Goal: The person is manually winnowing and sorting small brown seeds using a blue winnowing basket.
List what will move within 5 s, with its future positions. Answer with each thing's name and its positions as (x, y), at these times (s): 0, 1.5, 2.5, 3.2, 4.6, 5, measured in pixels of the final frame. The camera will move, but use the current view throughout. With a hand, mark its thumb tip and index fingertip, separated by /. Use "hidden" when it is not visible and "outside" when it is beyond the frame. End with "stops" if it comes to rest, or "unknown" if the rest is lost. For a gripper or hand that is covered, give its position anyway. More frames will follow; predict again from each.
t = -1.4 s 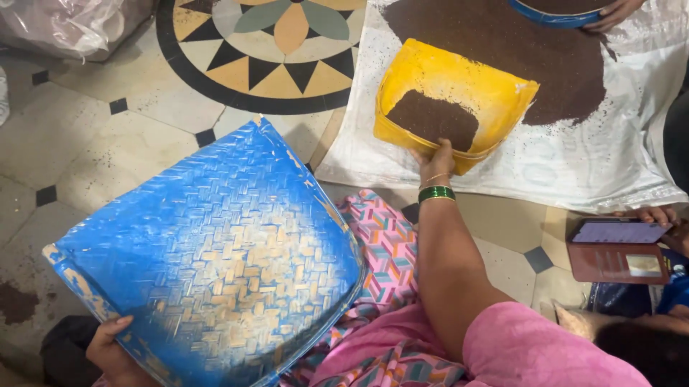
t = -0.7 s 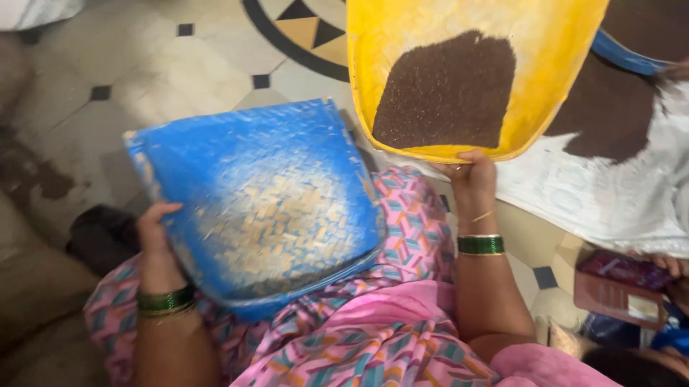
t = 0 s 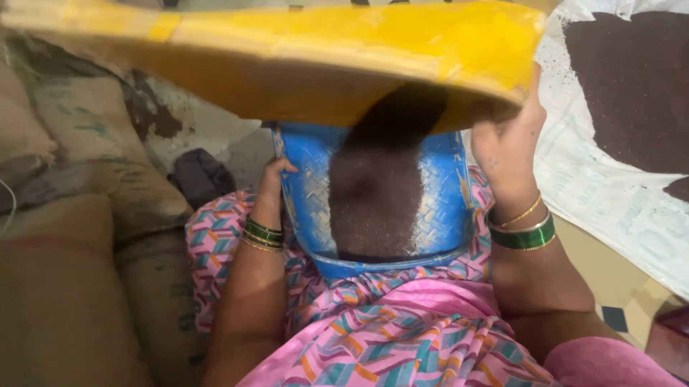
blue woven winnowing basket: (374, 193) (362, 170) (398, 161) (374, 155) (373, 152) (385, 148)
yellow winnowing basket: (312, 59) (641, 126) (476, 141) stops
left hand: (289, 166)/(294, 164) (287, 160)/(289, 139) (294, 134)/(298, 124) (295, 139)/(299, 132) (296, 134)/(297, 126) (298, 129)/(300, 121)
right hand: (489, 101)/(507, 61) (656, 186)/(641, 172) (440, 157)/(436, 141) (365, 154)/(341, 136) (418, 113)/(410, 123) (386, 121)/(391, 117)

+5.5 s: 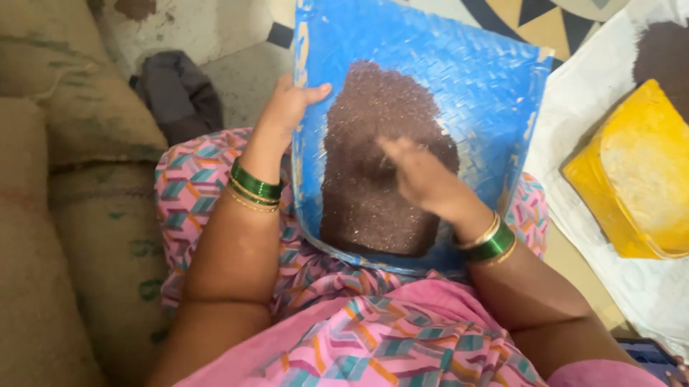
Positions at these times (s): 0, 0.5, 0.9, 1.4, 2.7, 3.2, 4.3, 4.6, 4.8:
blue woven winnowing basket: (411, 129) (411, 129) (410, 130) (410, 125) (419, 127) (416, 128) (432, 132) (429, 127) (427, 127)
left hand: (328, 89)/(330, 78) (329, 88)/(330, 78) (327, 89)/(328, 82) (329, 85)/(330, 77) (328, 82)/(328, 75) (328, 88)/(329, 77) (339, 80)/(338, 67) stops
right hand: (401, 174)/(383, 145) (416, 247)/(395, 241) (388, 202)/(359, 169) (417, 108)/(409, 80) (403, 186)/(387, 145) (370, 193)/(353, 162) (397, 229)/(388, 229) (400, 204)/(376, 190) (372, 226)/(356, 224)

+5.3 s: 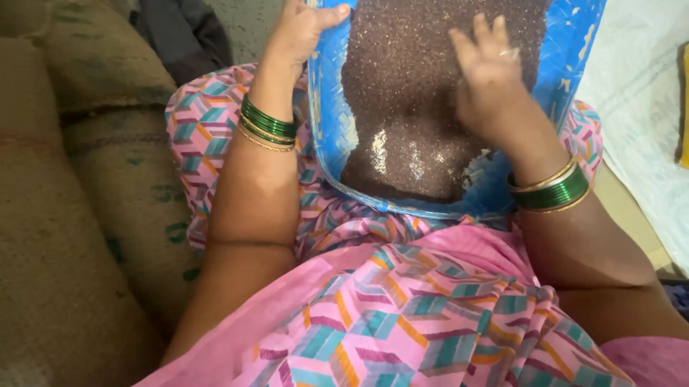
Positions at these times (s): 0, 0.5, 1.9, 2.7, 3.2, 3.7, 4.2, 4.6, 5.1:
blue woven winnowing basket: (447, 70) (439, 70) (440, 67) (443, 63) (445, 65) (457, 63) (454, 63) (447, 59) (427, 66)
left hand: (342, 13)/(338, 2) (336, 10)/(336, 8) (343, 10)/(341, 4) (345, 7)/outside (348, 4)/outside (351, 5)/outside outside outside (311, 87)/(316, 67)
right hand: (469, 83)/(458, 31) (499, 91)/(484, 67) (509, 40)/(502, 13) (477, 48)/(455, 15) (519, 49)/(491, 46) (456, 143)/(436, 137) (401, 53)/(373, 13) (522, 83)/(541, 29) (572, 81)/(543, 90)

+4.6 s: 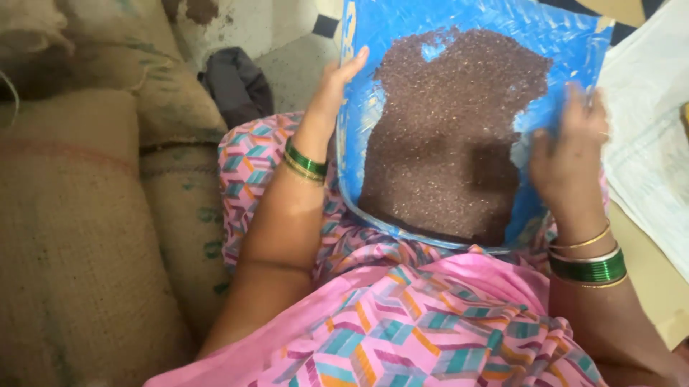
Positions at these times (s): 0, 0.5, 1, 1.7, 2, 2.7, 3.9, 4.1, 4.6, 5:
blue woven winnowing basket: (463, 116) (445, 122) (488, 54) (473, 27) outside (471, 51) (461, 56) (498, 16) (476, 24) (474, 66)
left hand: (365, 52)/(377, 58) (340, 137)/(345, 119) (358, 93)/(358, 74) (371, 61)/(372, 52) (369, 70)/(367, 56) (374, 85)/(371, 74) (365, 92)/(364, 87) (371, 79)/(368, 63) (371, 75)/(367, 59) (372, 106)/(369, 92)
right hand: (534, 139)/(548, 94) (581, 139)/(554, 145) (572, 125)/(567, 121) (551, 84)/(549, 83) (566, 107)/(573, 96) (543, 99)/(546, 91) (526, 109)/(526, 100) (563, 97)/(569, 84) (546, 90)/(551, 80) (528, 128)/(539, 113)

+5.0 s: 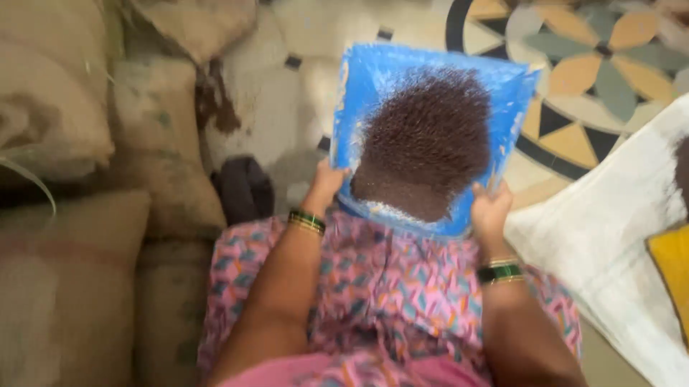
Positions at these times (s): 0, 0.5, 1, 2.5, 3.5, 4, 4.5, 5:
blue woven winnowing basket: (428, 138) (472, 82) (461, 112) (422, 138) (440, 160) (429, 186) (419, 182) (415, 181)
left hand: (349, 168)/(347, 157) (345, 143)/(341, 133) (347, 154)/(345, 143) (350, 157)/(350, 152) (349, 185)/(352, 165) (337, 207)/(342, 170) stops
right hand: (475, 185)/(483, 173) (509, 177)/(530, 163) (509, 181)/(517, 166) (475, 175)/(477, 170) (510, 208)/(514, 204) (460, 250)/(447, 233) (416, 213)/(395, 186) (428, 252)/(404, 235)

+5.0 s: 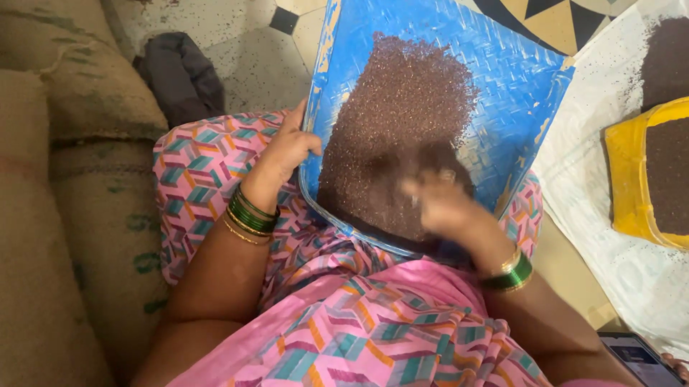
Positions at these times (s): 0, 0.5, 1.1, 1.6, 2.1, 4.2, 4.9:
blue woven winnowing basket: (425, 120) (432, 120) (433, 114) (434, 118) (435, 120) outside (371, 118)
left hand: (319, 146)/(329, 101) (323, 146)/(334, 102) (326, 140)/(339, 98) (325, 141)/(337, 95) (326, 142)/(338, 99) (331, 120)/(341, 111) (299, 140)/(311, 126)
right hand: (429, 209)/(402, 185) (372, 227)/(348, 212) (414, 222)/(401, 217) (462, 158)/(449, 143) (480, 165)/(465, 139) outside (627, 186)/(616, 178)

